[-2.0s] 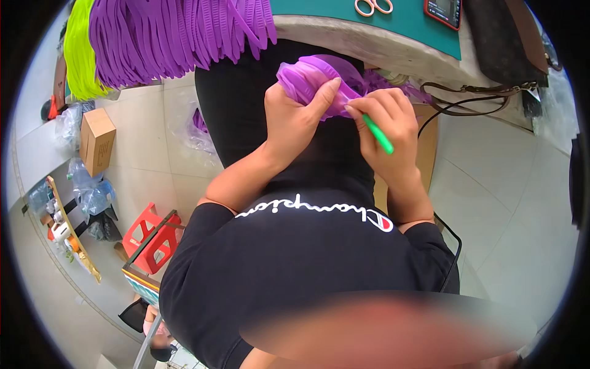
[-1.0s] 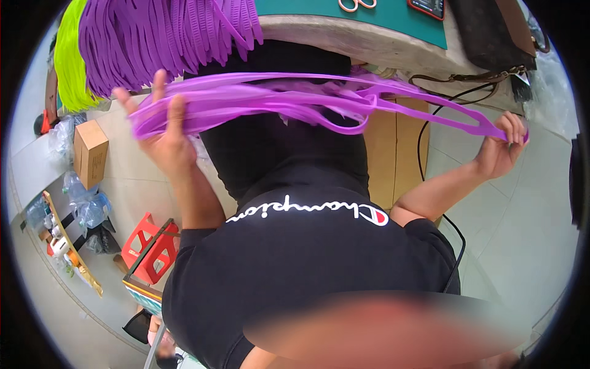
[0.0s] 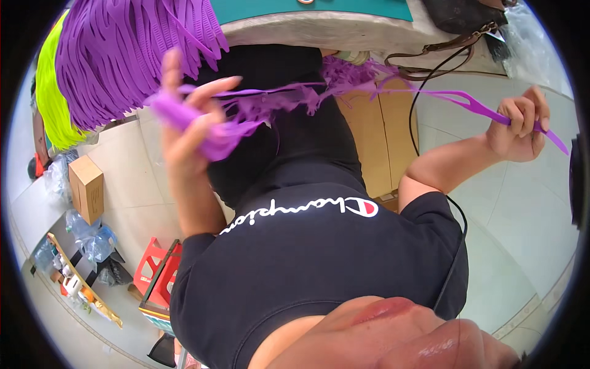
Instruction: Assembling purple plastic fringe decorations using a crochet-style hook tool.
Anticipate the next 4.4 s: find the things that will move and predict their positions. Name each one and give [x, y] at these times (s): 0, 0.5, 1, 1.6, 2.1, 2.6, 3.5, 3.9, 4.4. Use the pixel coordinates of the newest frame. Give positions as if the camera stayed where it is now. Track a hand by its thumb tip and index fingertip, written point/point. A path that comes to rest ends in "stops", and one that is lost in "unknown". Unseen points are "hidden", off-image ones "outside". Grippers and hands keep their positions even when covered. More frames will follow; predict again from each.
green-handled hook tool: hidden hidden [393, 115] [381, 123] [375, 129] [404, 116] [382, 117] [376, 94] [420, 66]
purple molded sheet of straps: [207, 127] [354, 91] [289, 94] [297, 93] [279, 86] [266, 86] [265, 88] [268, 90] [298, 115]
purple slotted strap: [479, 108] [462, 117] [338, 102] [353, 80] [336, 112] [363, 104] [380, 86] [360, 62] [416, 40]
left hand: [205, 118]/[175, 55] [376, 118]/[376, 107] [320, 85]/[328, 86] [331, 89]/[337, 90] [304, 75]/[308, 76] [288, 83]/[278, 48] [282, 82]/[278, 70] [293, 87]/[293, 68] [305, 152]/[317, 130]

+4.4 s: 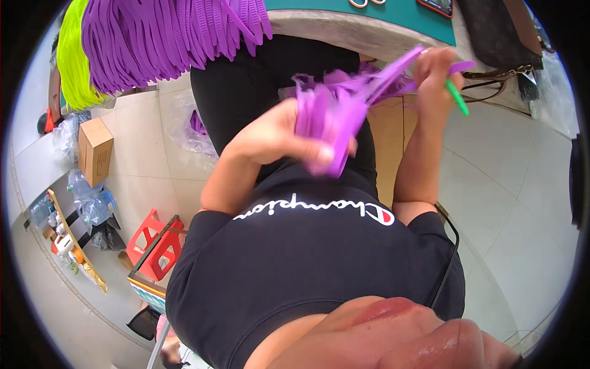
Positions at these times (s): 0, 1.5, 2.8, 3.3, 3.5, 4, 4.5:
green-handled hook tool: [455, 94] [389, 124] [546, 198] hidden hidden hidden outside
purple molded sheet of straps: [330, 120] [319, 87] [189, 125] [310, 120] [352, 128] [346, 145] [331, 143]
purple slotted strap: [456, 67] [361, 101] [514, 142] hidden hidden hidden hidden
left hand: [333, 161]/[348, 139] [339, 103]/[330, 57] [138, 137]/[118, 108] [331, 160]/[357, 123] [353, 153]/[385, 127] [349, 178]/[392, 116] [336, 142]/[360, 136]
right hand: [449, 50]/[429, 72] [347, 92]/[355, 96] [566, 175]/[559, 170] unknown

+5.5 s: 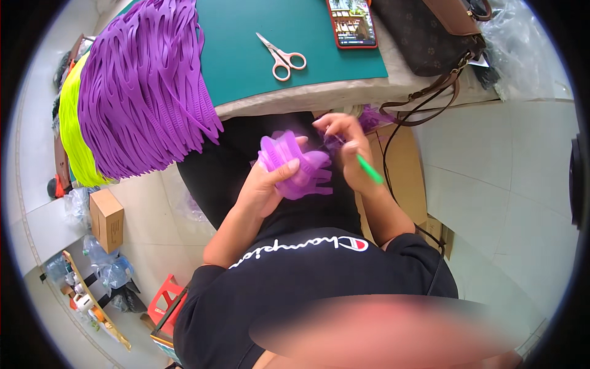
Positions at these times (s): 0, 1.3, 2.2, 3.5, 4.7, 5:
green-handled hook tool: [366, 166] [338, 137] [399, 101] [306, 184] [323, 166] [397, 184]
purple molded sheet of straps: [295, 166] [266, 152] [270, 178] [257, 154] [258, 152] [254, 159]
left hand: [297, 161]/[301, 139] [284, 152]/[268, 125] [282, 191]/[289, 174] [265, 144]/[264, 141] [273, 158]/[266, 139] [250, 148]/[222, 122]
right hand: [335, 146]/[328, 138] [307, 143]/[306, 140] [368, 98]/[365, 95] [279, 178]/[290, 158] [285, 167]/[308, 163] [377, 200]/[390, 186]

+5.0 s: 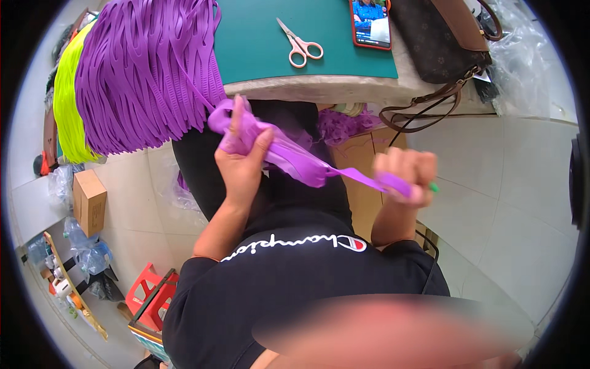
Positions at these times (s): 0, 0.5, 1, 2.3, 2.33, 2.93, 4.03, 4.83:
green-handled hook tool: [431, 186] [418, 176] [403, 165] [355, 160] [354, 166] [395, 134] [343, 146] hidden
purple molded sheet of straps: [272, 146] [200, 155] [249, 147] [261, 134] [262, 135] [289, 156] [274, 138] [237, 174]
purple slotted strap: [378, 182] [457, 173] [373, 191] [324, 185] [323, 185] [371, 173] [324, 176] [447, 168]
left hand: [270, 132]/[241, 100] [147, 151]/[129, 137] [269, 159]/[253, 110] [288, 146]/[257, 93] [289, 148]/[258, 94] [296, 162]/[298, 158] [289, 145]/[283, 131] [145, 161]/[141, 157]
right hand: [413, 200]/[421, 187] [529, 192]/[525, 193] [435, 164]/[384, 175] [346, 128]/[328, 166] [337, 134]/[324, 166] [403, 112]/[382, 148] [314, 135]/[314, 139] [528, 179]/[524, 180]

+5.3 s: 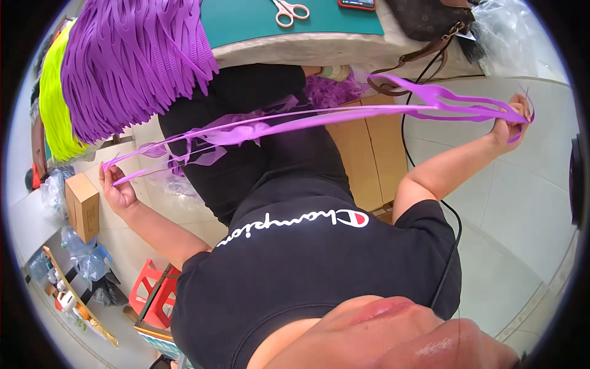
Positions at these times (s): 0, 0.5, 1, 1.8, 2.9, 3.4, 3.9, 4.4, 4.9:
green-handled hook tool: hidden [514, 143] [517, 139] [367, 72] [369, 123] outside [369, 3] [350, 9] [340, 13]
small pink scissors: [288, 10] [288, 10] [288, 10] [288, 10] [288, 10] [288, 10] [288, 10] [288, 10] outside
purple molded sheet of straps: [226, 134] [237, 157] [277, 138] [214, 179] stops
purple slotted strap: [452, 98] [436, 113] [441, 114] [329, 119] [323, 125] [333, 56] hidden hidden hidden
purple slotted strap: [442, 113] [432, 132] [409, 111] [305, 110] [298, 107] [295, 141] [304, 123] [296, 123] [265, 94]
left hand: [106, 170]/[103, 163] [195, 196]/[198, 174] [285, 156]/[285, 120] [305, 108]/[307, 108] [314, 124]/[313, 90] [294, 159]/[299, 154] [309, 140]/[317, 131] [302, 136]/[307, 128] [265, 92]/[283, 89]
right hand: [530, 114]/[526, 114] [534, 113]/[510, 111] [543, 105]/[507, 103] [338, 58]/[336, 65] [324, 135]/[359, 122] outside unknown

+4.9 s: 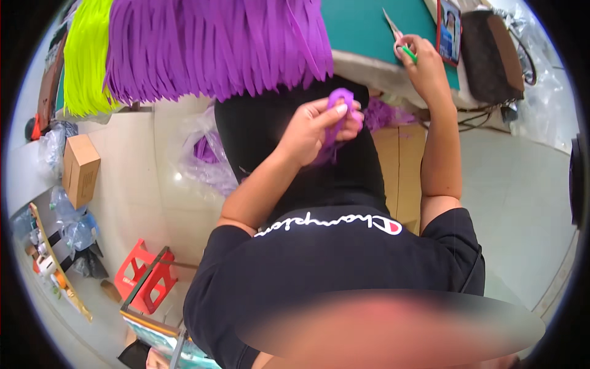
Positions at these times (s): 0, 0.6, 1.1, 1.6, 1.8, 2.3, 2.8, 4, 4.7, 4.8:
green-handled hook tool: [409, 54] [409, 100] [383, 149] [381, 147] [381, 148] [404, 134] [399, 65] [343, 46] [456, 125] [483, 146]
small pink scissors: [398, 39] [388, 89] [364, 147] [366, 139] [367, 138] [396, 114] [413, 37] [413, 37] hidden hidden
purple molded sheet of straps: [324, 155] [324, 155] [324, 155] [324, 155] [324, 155] [324, 155] [324, 155] [324, 155] [392, 129] [397, 131]
purple slotted strap: [340, 106] [329, 117] [330, 111] [337, 111] [337, 112] [340, 112] [341, 122] [314, 35] hidden hidden
left hand: [343, 105]/[355, 107] [342, 109]/[346, 102] [338, 109]/[339, 98] [347, 112]/[345, 101] [348, 113]/[346, 103] [351, 116]/[350, 103] [353, 146]/[354, 126] [217, 126]/[213, 114] [364, 163]/[368, 158] [375, 176]/[383, 171]
right hand: [400, 52]/[405, 41] [384, 102]/[378, 86] [369, 166]/[352, 151] [359, 159]/[350, 142] [359, 159]/[350, 142] [384, 127]/[377, 113] [384, 59]/[376, 66] [329, 55]/[325, 51] [442, 124]/[440, 119] [481, 141]/[476, 133]

